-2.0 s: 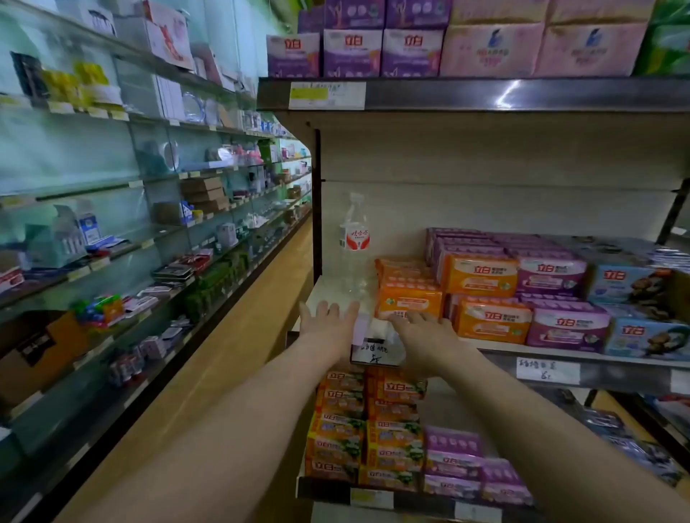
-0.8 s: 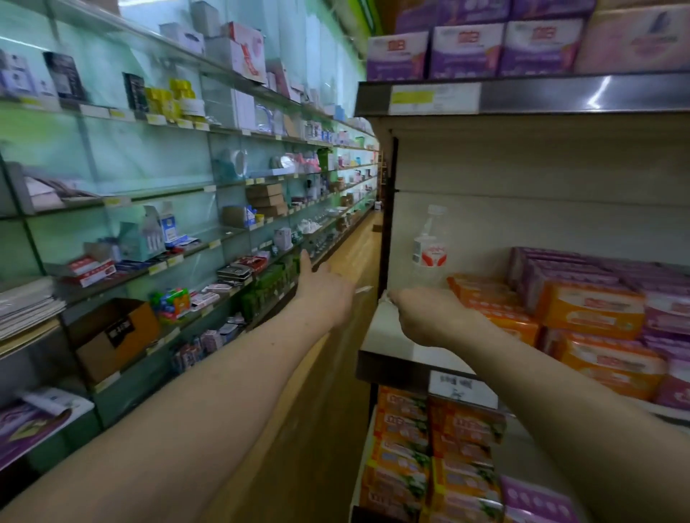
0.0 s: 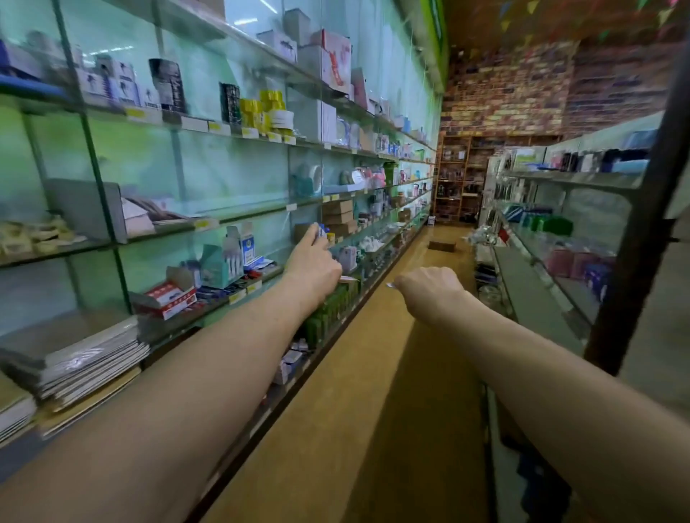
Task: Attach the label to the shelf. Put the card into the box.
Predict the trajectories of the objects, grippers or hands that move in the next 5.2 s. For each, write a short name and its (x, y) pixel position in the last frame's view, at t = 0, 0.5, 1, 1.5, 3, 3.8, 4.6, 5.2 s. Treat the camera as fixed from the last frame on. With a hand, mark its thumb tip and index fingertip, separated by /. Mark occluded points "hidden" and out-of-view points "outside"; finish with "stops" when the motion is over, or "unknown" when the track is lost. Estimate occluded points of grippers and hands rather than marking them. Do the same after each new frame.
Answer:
lilac cartoon card packet: (347, 279) (350, 239) (366, 214) (377, 198) (409, 189) (386, 183) (363, 177) (349, 173)
light blue cartoon card packet: (390, 286) (369, 241) (382, 213) (386, 198) (417, 189) (392, 182) (367, 177) (351, 176)
left hand: (327, 271)/(322, 273) (338, 234)/(334, 236) (358, 212)/(354, 213) (369, 196)/(367, 197) (404, 189)/(402, 190) (381, 182)/(381, 182) (362, 175)/(359, 177) (347, 172)/(348, 176)
right hand: (417, 287)/(401, 287) (384, 241)/(377, 241) (393, 212)/(388, 212) (396, 198)/(391, 200) (423, 189)/(420, 190) (398, 181)/(394, 181) (372, 176)/(367, 175) (354, 174)/(352, 176)

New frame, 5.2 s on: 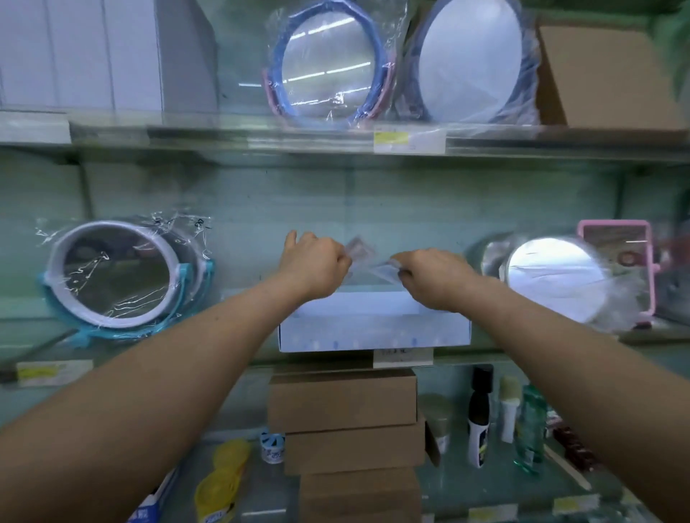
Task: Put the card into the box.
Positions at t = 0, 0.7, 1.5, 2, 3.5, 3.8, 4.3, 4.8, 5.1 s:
lilac cartoon card packet: (358, 254) (350, 260) (321, 275) (327, 293) (315, 268) (313, 280) (302, 274) (340, 273) (346, 282)
light blue cartoon card packet: (385, 271) (395, 276) (360, 298) (358, 318) (349, 285) (354, 289) (318, 313) (336, 314) (336, 314)
shallow light blue box: (374, 324) (374, 324) (379, 308) (373, 325) stops
left hand: (343, 252)/(333, 273) (345, 257)/(346, 258) (322, 273)/(319, 269) (326, 290)/(324, 293) (345, 284)/(347, 281) (307, 267)/(312, 274) (297, 273)/(296, 269) (323, 281)/(325, 275) (326, 278)/(322, 275)
right hand: (408, 264)/(403, 270) (390, 269)/(389, 265) (448, 280)/(446, 289) (437, 304)/(436, 304) (386, 280)/(358, 244) (378, 285)/(359, 280) (332, 318)/(346, 321) (366, 280)/(362, 282) (367, 280)/(363, 282)

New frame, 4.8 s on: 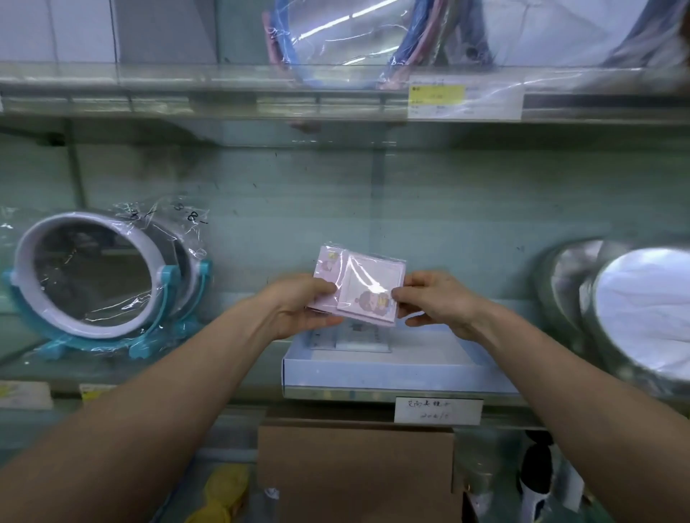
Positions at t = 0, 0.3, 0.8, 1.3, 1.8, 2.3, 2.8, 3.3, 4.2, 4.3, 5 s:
lilac cartoon card packet: (359, 285) (366, 296) (417, 330) (412, 306) (396, 342) (403, 337) (404, 340) hidden hidden hidden hidden
light blue cartoon card packet: (350, 339) (350, 339) (369, 339) (376, 340) (372, 342) (370, 337) (376, 339) (311, 337) hidden hidden hidden
left hand: (337, 293)/(340, 285) (340, 291)/(336, 285) (361, 334)/(369, 332) (358, 338)/(373, 331) (359, 338)/(368, 331) (349, 336)/(362, 340) (355, 341)/(355, 334) (279, 318)/(281, 300) outside outside outside
right hand: (392, 295)/(386, 297) (394, 294)/(389, 296) (433, 327)/(444, 322) (427, 276)/(405, 285) (404, 352)/(407, 335) (424, 338)/(414, 340) (426, 336)/(411, 334) (339, 323)/(340, 334) outside outside outside

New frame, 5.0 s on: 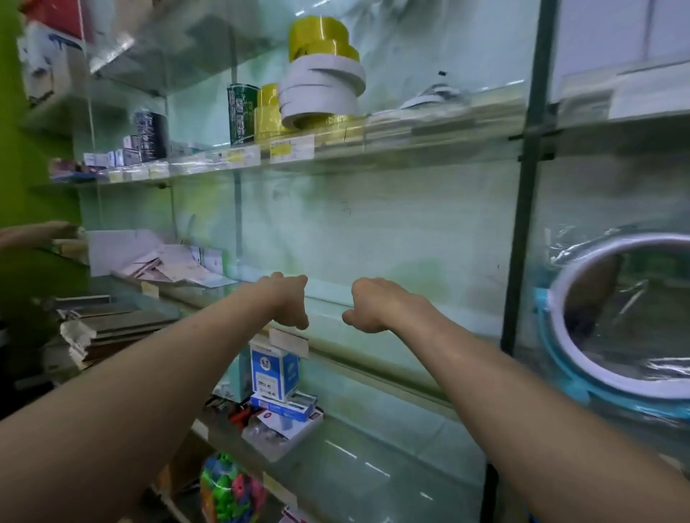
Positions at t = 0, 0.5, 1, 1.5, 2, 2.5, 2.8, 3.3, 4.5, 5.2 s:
pale blue bear card packet: hidden hidden hidden (247, 292) (247, 292) (247, 292) (250, 293) (258, 297) (318, 298) outside
pink cartoon card packet: hidden hidden hidden hidden hidden (189, 271) (186, 271) (190, 276) (231, 266) hidden
left hand: (304, 324)/(300, 278) (280, 300)/(276, 267) (244, 294)/(244, 267) (190, 284)/(199, 255) (191, 282)/(203, 257) (179, 275)/(199, 250) (173, 282)/(196, 256) (174, 285)/(201, 258) (225, 259)/(225, 266) (224, 426)/(248, 439)
right hand: (357, 308)/(362, 311) (321, 290)/(324, 289) (273, 284)/(279, 282) (210, 275)/(221, 272) (206, 277)/(219, 274) (189, 282)/(209, 275) (186, 284)/(208, 282) (185, 285)/(214, 277) (235, 279)/(229, 283) outside

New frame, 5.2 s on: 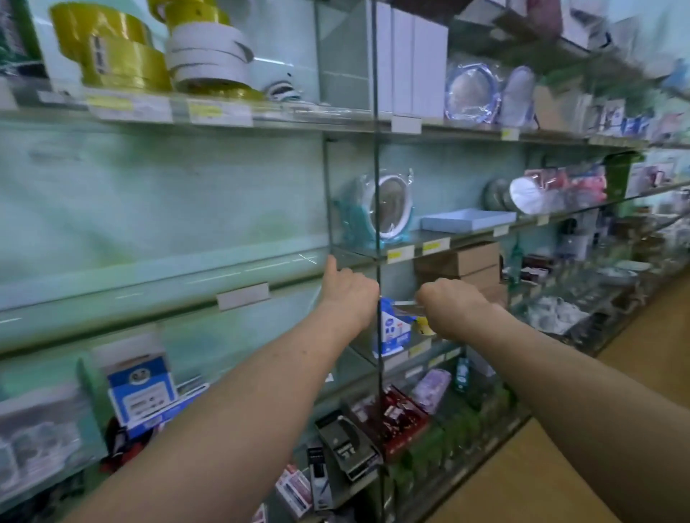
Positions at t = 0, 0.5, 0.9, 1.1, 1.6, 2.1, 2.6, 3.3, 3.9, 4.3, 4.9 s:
pale blue bear card packet: (405, 303) (491, 311) (515, 278) (528, 268) (572, 254) (625, 234) (592, 216) (519, 195) (481, 200) (482, 195) (477, 203)
pink cartoon card packet: hidden hidden hidden hidden hidden hidden hidden (500, 188) (461, 201) (464, 206) (456, 215)
left hand: (357, 295)/(362, 297) (450, 298)/(458, 306) (481, 264)/(484, 269) (495, 259)/(496, 262) (538, 245)/(545, 250) (586, 225)/(599, 230) (563, 206)/(573, 209) (489, 186)/(498, 190) (463, 193)/(461, 196) (463, 199)/(458, 193) (457, 205)/(456, 200)
right hand: (434, 308)/(423, 304) (527, 316)/(515, 313) (544, 278)/(533, 275) (554, 269)/(544, 266) (600, 254)/(587, 254) (657, 234)/(641, 236) (616, 215)/(602, 216) (531, 194)/(523, 194) (488, 197)/(480, 199) (480, 195)/(480, 198) (475, 209)/(466, 198)

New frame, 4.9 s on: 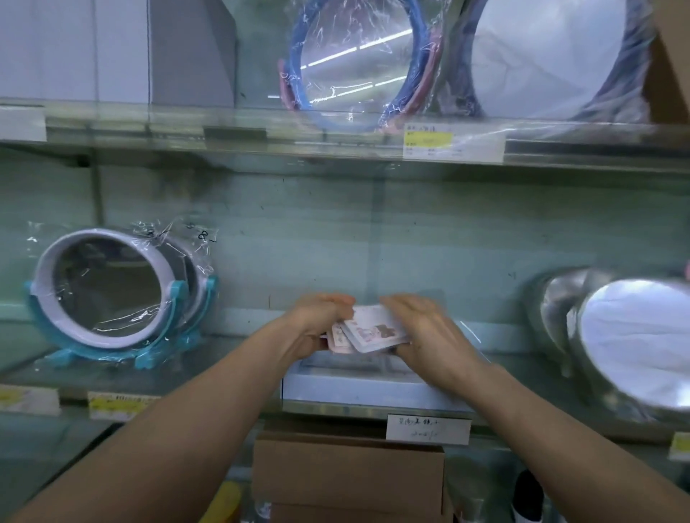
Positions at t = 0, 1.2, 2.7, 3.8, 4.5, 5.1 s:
pale blue bear card packet: (374, 327) (393, 285) (361, 360) stops
pink cartoon card packet: (339, 339) (366, 340) (373, 309) (410, 356) (426, 361) hidden
pale pink card packet: hidden hidden (388, 282) hidden (387, 326) (385, 376)
left hand: (349, 316)/(357, 304) (363, 305)/(364, 303) (343, 312)/(342, 287) (357, 345)/(367, 353) (383, 332)/(387, 328) (374, 382)/(363, 376)
right hand: (388, 340)/(377, 304) (401, 288)/(406, 273) (408, 312)/(402, 305) (442, 363)/(418, 354) (424, 324)/(424, 314) (401, 372)/(382, 368)

